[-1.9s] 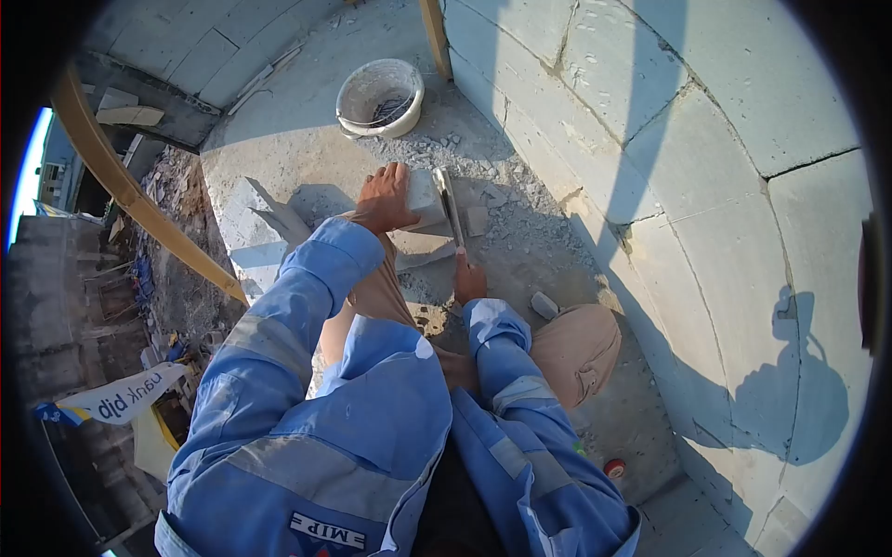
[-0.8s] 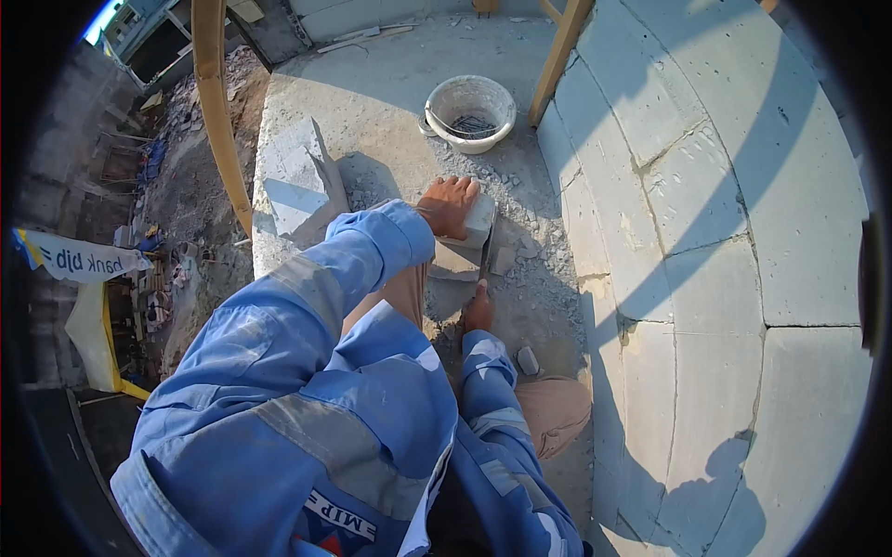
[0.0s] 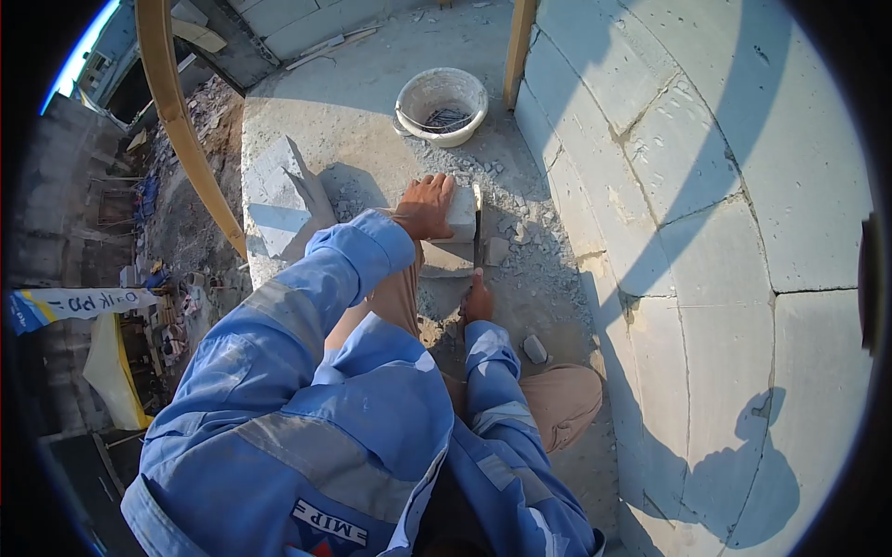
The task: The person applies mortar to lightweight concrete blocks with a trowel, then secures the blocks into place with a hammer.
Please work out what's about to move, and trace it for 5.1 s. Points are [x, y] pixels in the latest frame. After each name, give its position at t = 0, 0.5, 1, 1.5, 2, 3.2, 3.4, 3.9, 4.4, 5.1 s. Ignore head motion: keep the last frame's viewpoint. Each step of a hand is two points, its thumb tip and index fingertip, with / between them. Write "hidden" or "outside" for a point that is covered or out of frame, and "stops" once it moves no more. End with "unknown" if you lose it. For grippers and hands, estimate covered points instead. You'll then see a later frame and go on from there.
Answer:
metal hatchet with red grip: [478, 234] [482, 229] [489, 219] [480, 230] [478, 232] [476, 210] [478, 211] [476, 204] [482, 214] [479, 205]

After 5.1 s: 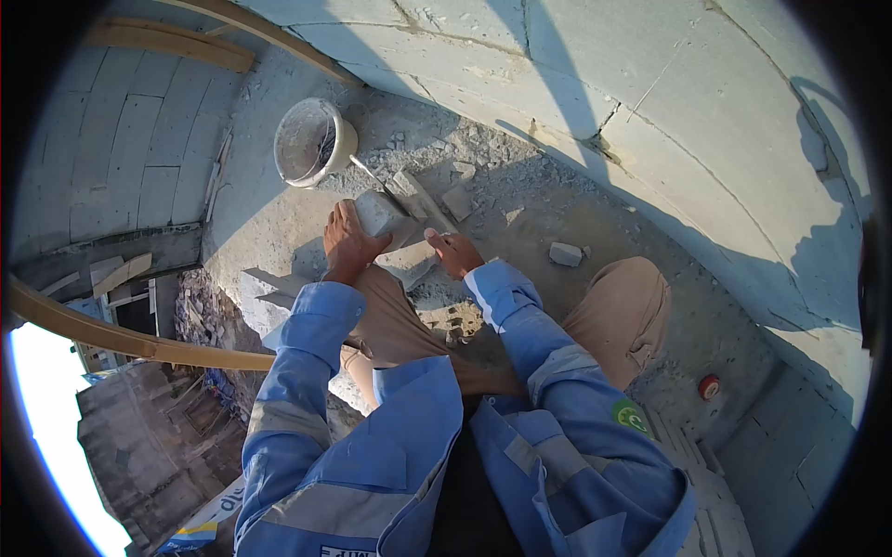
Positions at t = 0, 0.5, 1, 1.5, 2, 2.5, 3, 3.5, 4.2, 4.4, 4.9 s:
small gray concrete block: [383, 220] [383, 220] [383, 216] [384, 218] [383, 215] [384, 217] [384, 218] [382, 218] [196, 527] hidden hidden
metal hatchet with red grip: [389, 194] [385, 191] [395, 194] [408, 199] [403, 196] [409, 201] [414, 198] [422, 205] [466, 233] [466, 233] hidden
left hand: [386, 238]/[351, 210] [389, 237]/[354, 211] [389, 236]/[354, 206] [391, 237]/[356, 208] [388, 235]/[353, 205] [389, 238]/[354, 207] [387, 237]/[353, 209] [388, 234]/[354, 207] [136, 523]/[149, 432] unknown
right hand: [423, 234]/[438, 264] [425, 231]/[444, 258] [438, 230]/[451, 260] [445, 234]/[460, 267] [444, 231]/[456, 264] [447, 238]/[460, 274] [448, 231]/[464, 261] [452, 239]/[463, 267] [515, 387]/[524, 396] outside/[626, 551] unknown

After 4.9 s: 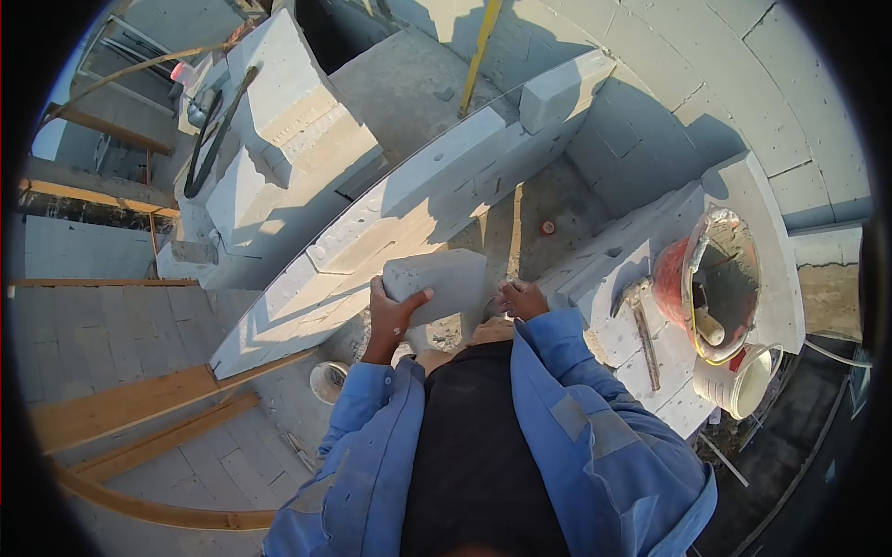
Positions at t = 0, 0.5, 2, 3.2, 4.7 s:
small gray concrete block: [436, 284] [534, 134] [523, 118] [530, 115] [633, 166]
mortar trowel with wooden handle: [701, 309] [701, 309] [701, 309] [697, 305] [710, 276]
left hand: [428, 293]/[400, 280] [536, 144]/[513, 112] [528, 123]/[508, 98] [535, 120]/[518, 93] [622, 118]/[621, 132]
right hand: [502, 281]/[499, 292] [550, 271]/[541, 280] [582, 221]/[573, 225] [701, 305]/[711, 314] [723, 303]/[715, 324]

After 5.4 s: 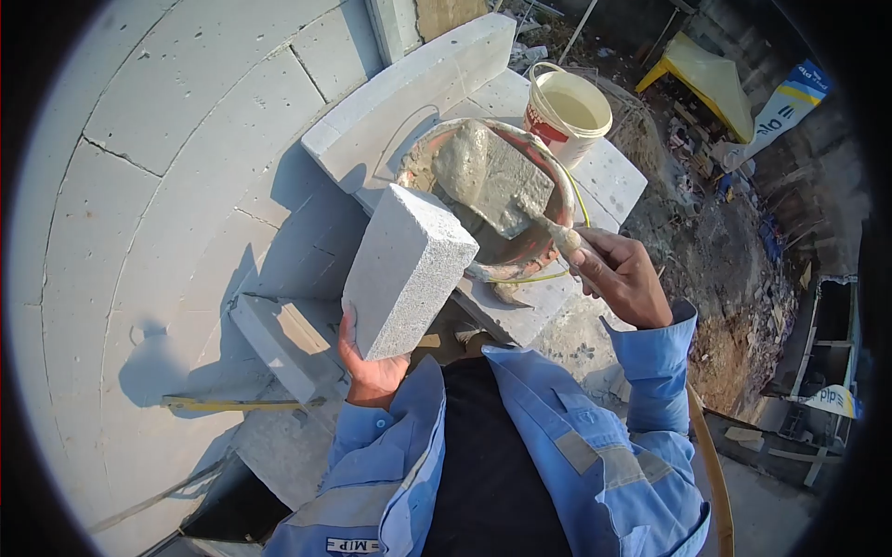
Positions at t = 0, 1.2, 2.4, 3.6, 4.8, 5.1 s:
small gray concrete block: [407, 272] [425, 261] [420, 244] [347, 309] [412, 223] [431, 206]
mortar trowel with wooden handle: [511, 195] [532, 202] [516, 217] [493, 201] [553, 132] [535, 155]
left hand: [342, 307]/[376, 280] [361, 293]/[399, 267] [354, 282]/[383, 254] [292, 375]/[300, 334] [399, 273]/[336, 217] [455, 238]/[376, 190]
right hand: [573, 253]/[565, 240] [567, 290]/[584, 252] [554, 294]/[572, 257] [504, 191]/[527, 187] [629, 193]/[624, 171] [598, 229]/[600, 193]

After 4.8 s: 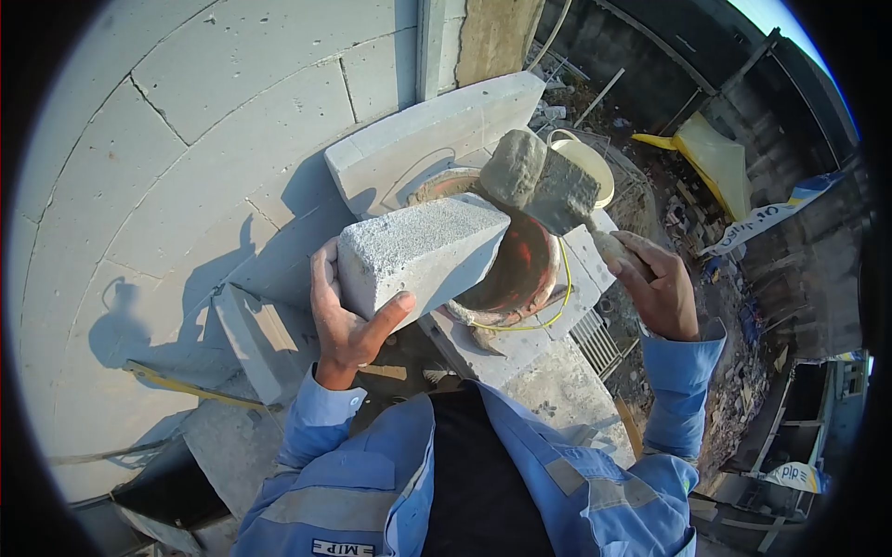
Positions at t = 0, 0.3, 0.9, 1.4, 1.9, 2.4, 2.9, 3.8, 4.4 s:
small gray concrete block: [421, 258] [441, 246] [447, 234] [450, 230] [452, 240] [453, 234] [455, 232] [459, 229] [437, 226]
mortar trowel with wooden handle: [557, 198] [537, 216] [511, 244] [559, 243] [513, 243] [497, 286] [550, 251] [531, 291] [562, 237]
left hand: [401, 299]/[352, 236] [455, 279]/[395, 220] [475, 263]/[420, 207] [465, 269]/[410, 210] [473, 274]/[424, 220] [473, 272]/[416, 219] [464, 280]/[408, 223] [452, 266]/[434, 198] [368, 235]/[403, 221]
right hand: [615, 265]/[614, 245] [581, 293]/[590, 262] [542, 333]/[554, 301] [566, 323]/[584, 293] [538, 332]/[550, 303] [535, 361]/[551, 336] [567, 319]/[575, 304] [590, 372]/[578, 352] [558, 344]/[572, 312]

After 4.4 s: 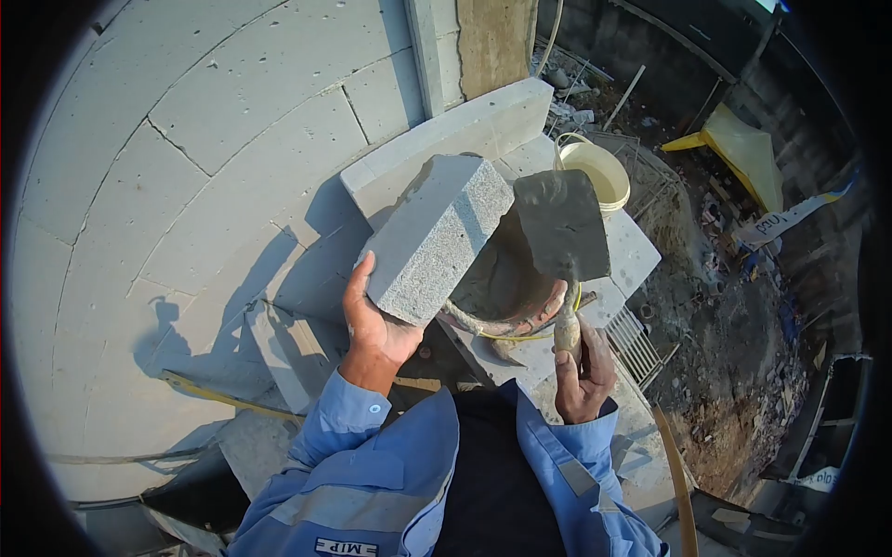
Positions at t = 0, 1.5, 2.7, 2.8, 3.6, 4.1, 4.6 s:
small gray concrete block: [435, 240] [374, 278] [397, 251] [416, 246] [466, 232] [453, 226] [456, 233]
mortar trowel with wooden handle: [563, 242] hidden [519, 232] [528, 214] [535, 227] [518, 287] [541, 211]
left hand: [368, 252]/[403, 237] [319, 317]/[363, 290] [355, 292]/[400, 274] [371, 282]/[418, 267] [429, 254]/[481, 251] [418, 230]/[483, 235] [419, 255]/[472, 255]
right hand: [562, 353]/[577, 319] [492, 243]/[494, 246] [580, 315]/[582, 287] [585, 314]/[590, 280] [564, 317]/[577, 294] [551, 356]/[559, 346] [560, 299]/[576, 274]

